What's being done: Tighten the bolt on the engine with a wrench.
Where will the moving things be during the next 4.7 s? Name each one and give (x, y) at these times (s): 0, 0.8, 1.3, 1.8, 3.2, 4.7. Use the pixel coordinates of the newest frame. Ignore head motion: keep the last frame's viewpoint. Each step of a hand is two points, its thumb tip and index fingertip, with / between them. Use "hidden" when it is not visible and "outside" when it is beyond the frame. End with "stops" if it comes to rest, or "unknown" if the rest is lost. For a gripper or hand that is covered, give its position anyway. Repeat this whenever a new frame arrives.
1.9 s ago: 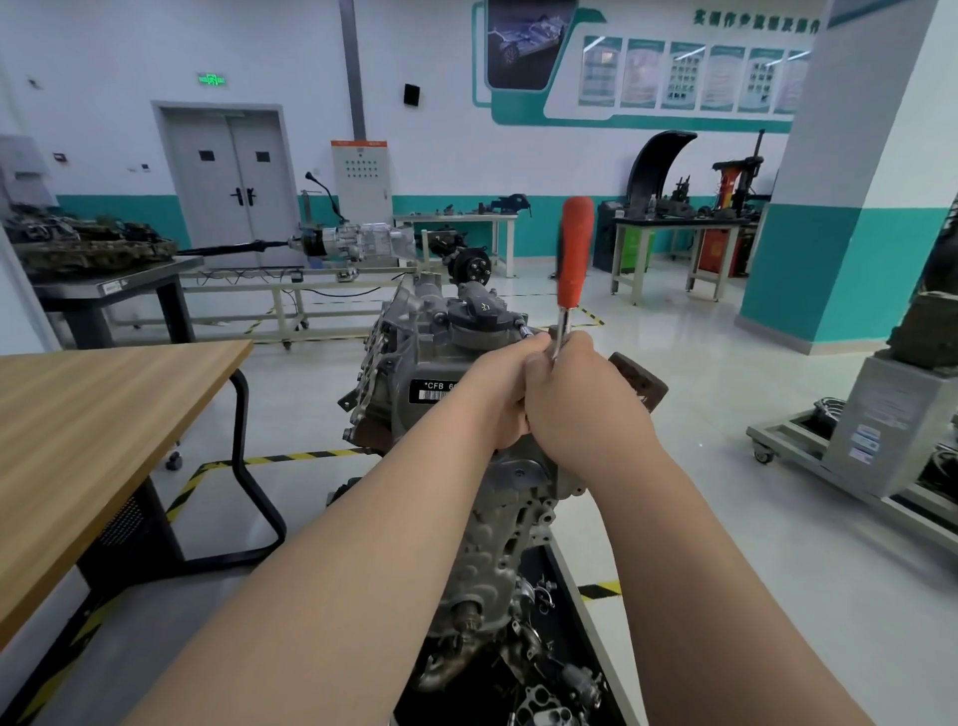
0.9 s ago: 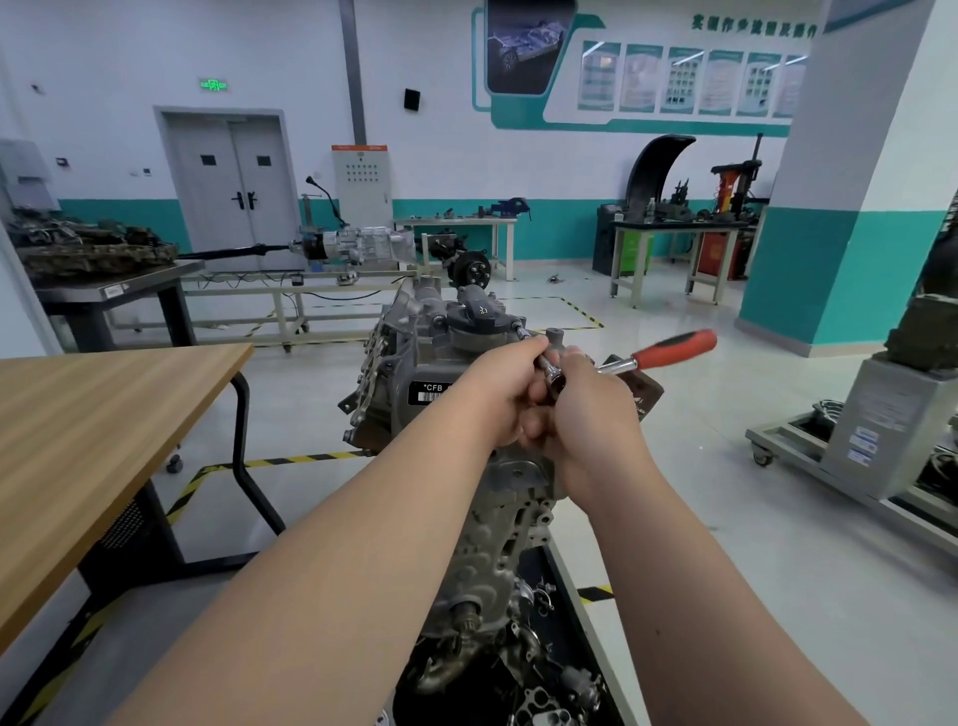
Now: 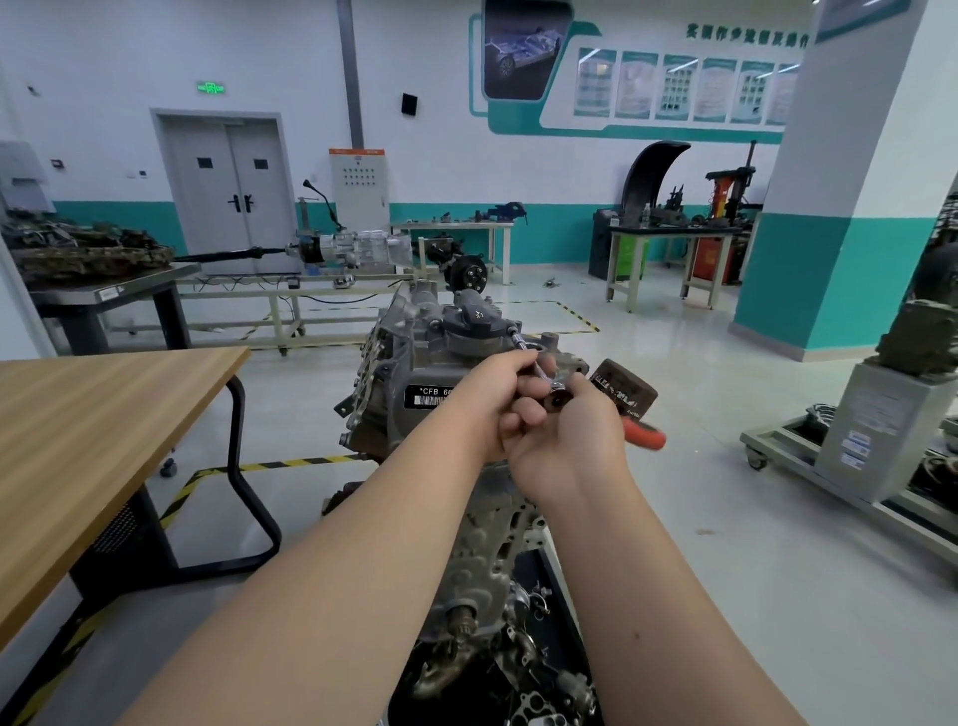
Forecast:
ratchet wrench with red handle: (624, 427) (541, 307) (628, 408) (627, 410) (626, 373) (621, 343)
left hand: (531, 355)/(543, 374) (543, 353)/(547, 365) (530, 354)/(543, 388) (532, 357)/(550, 385) (546, 354)/(539, 394) (545, 358)/(551, 380)
right hand: (564, 372)/(544, 360) (528, 357)/(538, 361) (559, 360)/(548, 362) (555, 370)/(538, 371) (554, 360)/(527, 384) (558, 354)/(541, 380)

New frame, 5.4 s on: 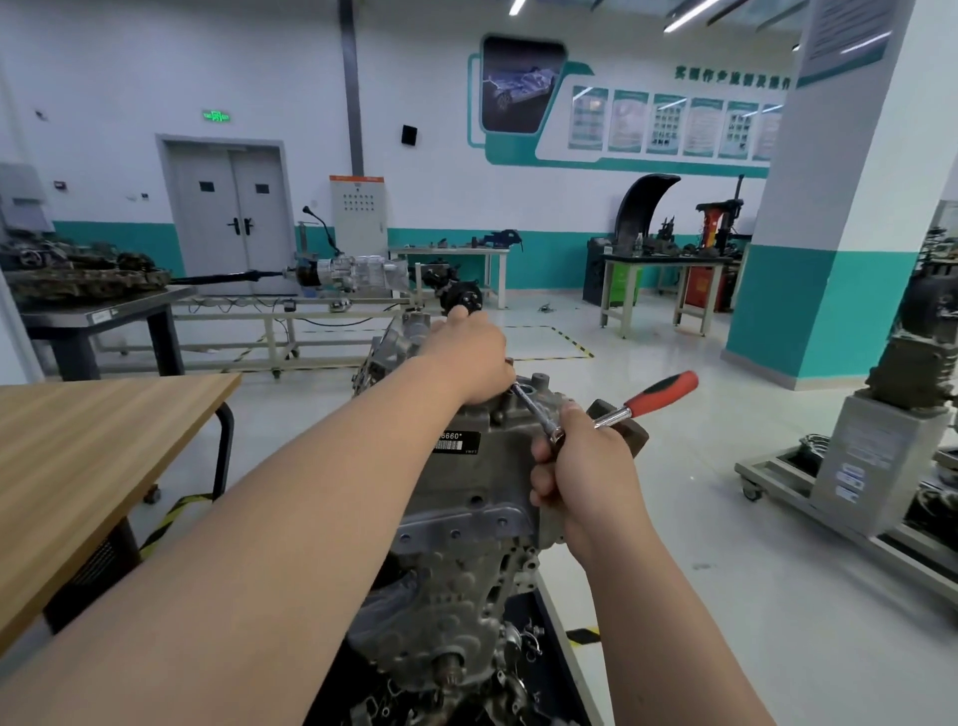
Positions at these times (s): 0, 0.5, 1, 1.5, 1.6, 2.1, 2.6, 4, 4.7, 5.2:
ratchet wrench with red handle: (626, 410) (626, 431) (630, 468) (556, 370) (582, 365) (575, 366) (550, 363) (604, 359) (621, 425) (624, 432)
left hand: (505, 363)/(498, 362) (512, 384)/(506, 359) (533, 393)/(505, 366) (518, 389)/(511, 367) (524, 388)/(511, 365) (527, 389)/(512, 363) (511, 381)/(517, 358) (527, 382)/(509, 369) stops
right hand: (564, 403)/(542, 423) (564, 399)/(548, 408) (566, 404)/(533, 404) (526, 403)/(540, 419) (535, 396)/(541, 418) (529, 396)/(537, 415) (520, 395)/(537, 412) (551, 388)/(552, 421) (563, 393)/(541, 406) (567, 392)/(548, 406)

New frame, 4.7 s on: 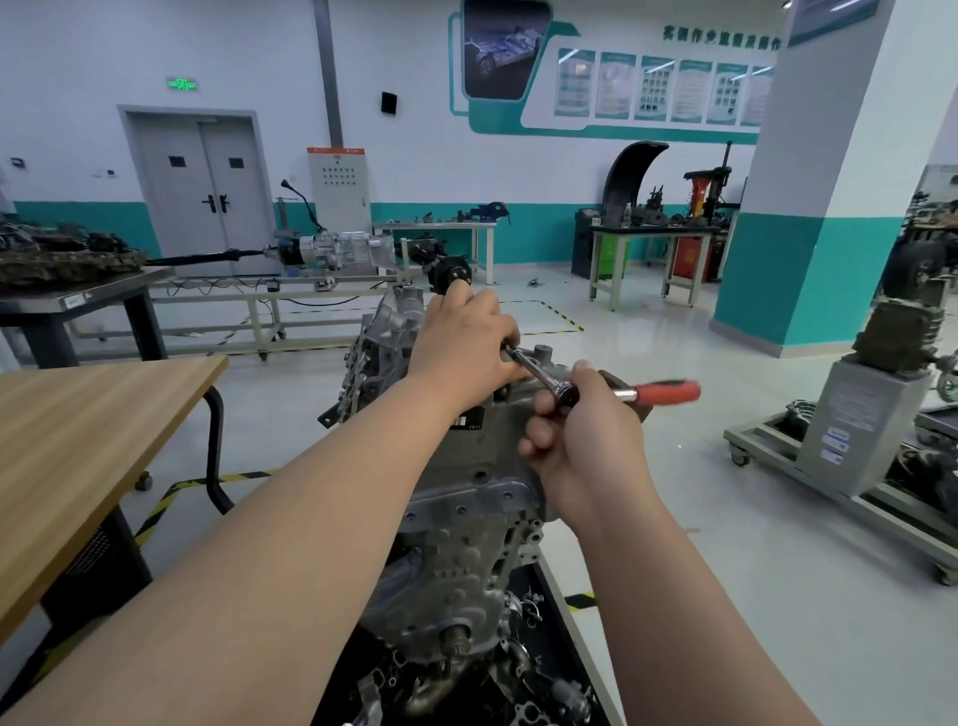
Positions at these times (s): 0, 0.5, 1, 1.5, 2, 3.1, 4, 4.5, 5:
ratchet wrench with red handle: (633, 394) (636, 401) (548, 311) (650, 442) (642, 416) (629, 461) (575, 328) (618, 431) (621, 361)
right hand: (572, 363)/(550, 377) (576, 362)/(557, 377) (536, 348)/(549, 362) (584, 364)/(554, 372) (573, 357)/(547, 370) (570, 381)/(539, 386) (522, 357)/(526, 386) (565, 370)/(529, 372) (549, 367)/(538, 403)

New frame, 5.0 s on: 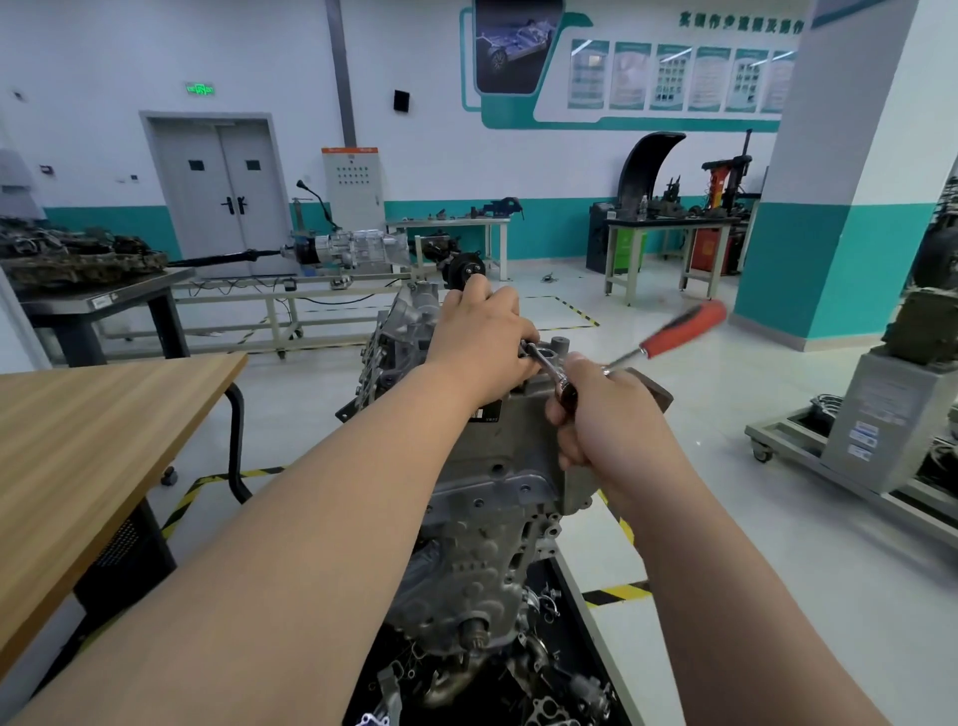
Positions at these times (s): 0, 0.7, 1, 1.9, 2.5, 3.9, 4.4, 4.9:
ratchet wrench with red handle: (641, 350) (645, 401) (651, 451) (645, 390) (648, 427) (655, 438) (610, 320) (648, 420)
right hand: (566, 357)/(555, 394) (580, 364)/(559, 374) (588, 381)/(564, 385) (583, 356)/(559, 366) (587, 370)/(554, 377) (591, 377)/(563, 380) (567, 362)/(571, 371) (587, 373)/(556, 374)

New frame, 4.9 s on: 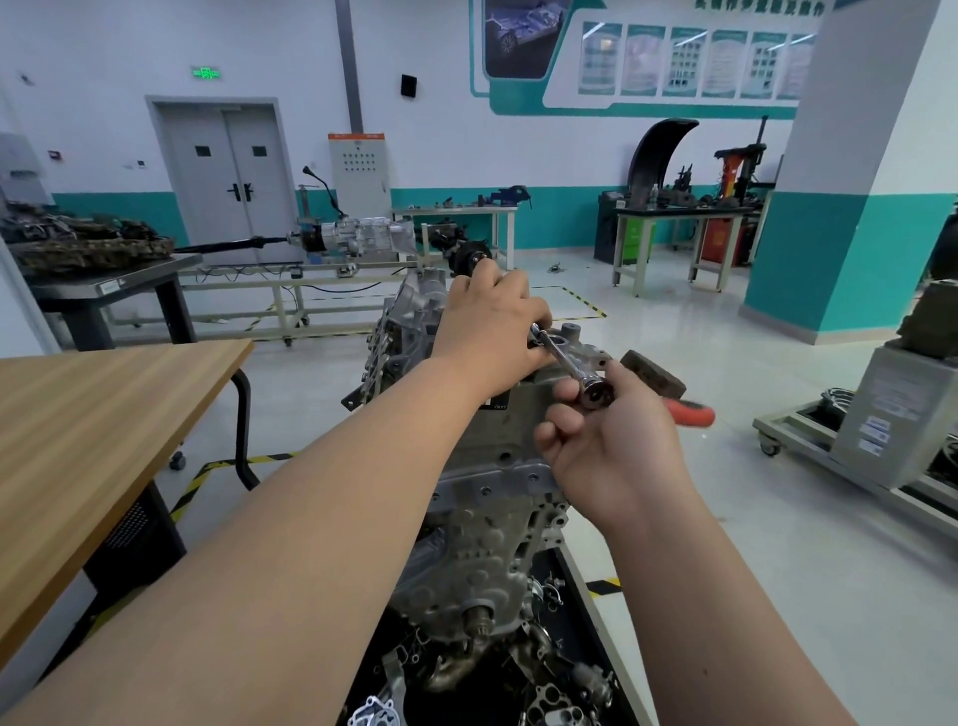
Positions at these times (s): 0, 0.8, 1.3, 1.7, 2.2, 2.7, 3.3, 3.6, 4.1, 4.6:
ratchet wrench with red handle: (663, 409) (655, 342) (657, 356) (661, 453) (659, 367) (660, 376) (601, 399) (659, 413) (634, 316) (606, 394)
right hand: (600, 360)/(568, 361) (578, 348)/(566, 388) (586, 350)/(563, 375) (587, 373)/(561, 383) (583, 353)/(558, 381) (589, 353)/(562, 372) (603, 370)/(571, 372) (598, 353)/(559, 365) (575, 350)/(575, 373) (607, 362)/(579, 365)

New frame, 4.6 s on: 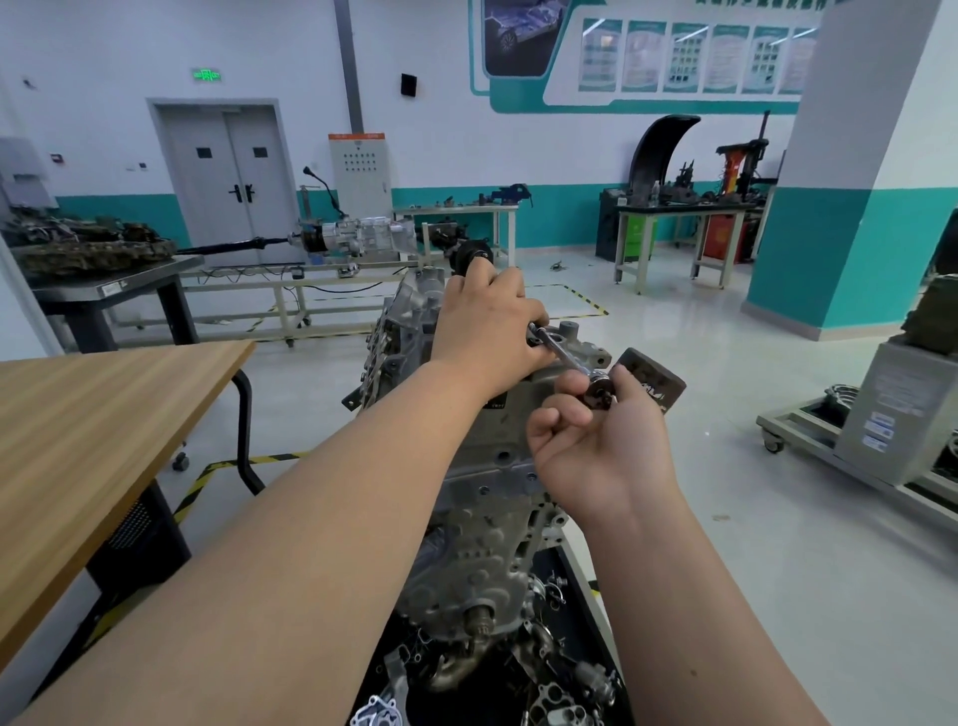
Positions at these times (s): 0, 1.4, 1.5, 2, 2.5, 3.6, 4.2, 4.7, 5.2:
ratchet wrench with red handle: (603, 392) (658, 414) (655, 417) (665, 367) (651, 328) (649, 326) (651, 436) (647, 418) (626, 302)
left hand: (558, 338)/(543, 316) (553, 345)/(529, 308) (551, 346)/(530, 307) (557, 344)/(530, 313) (552, 343)/(528, 303) (542, 338)/(531, 310) (546, 344)/(528, 305) (535, 333)/(531, 312) (548, 331)/(531, 314)
right hand: (604, 360)/(575, 363) (597, 361)/(573, 367) (596, 365)/(570, 369) (591, 347)/(570, 373) (580, 344)/(564, 374) (576, 346)/(559, 385) (592, 363)/(558, 362) (586, 352)/(543, 358) (573, 341)/(573, 362)

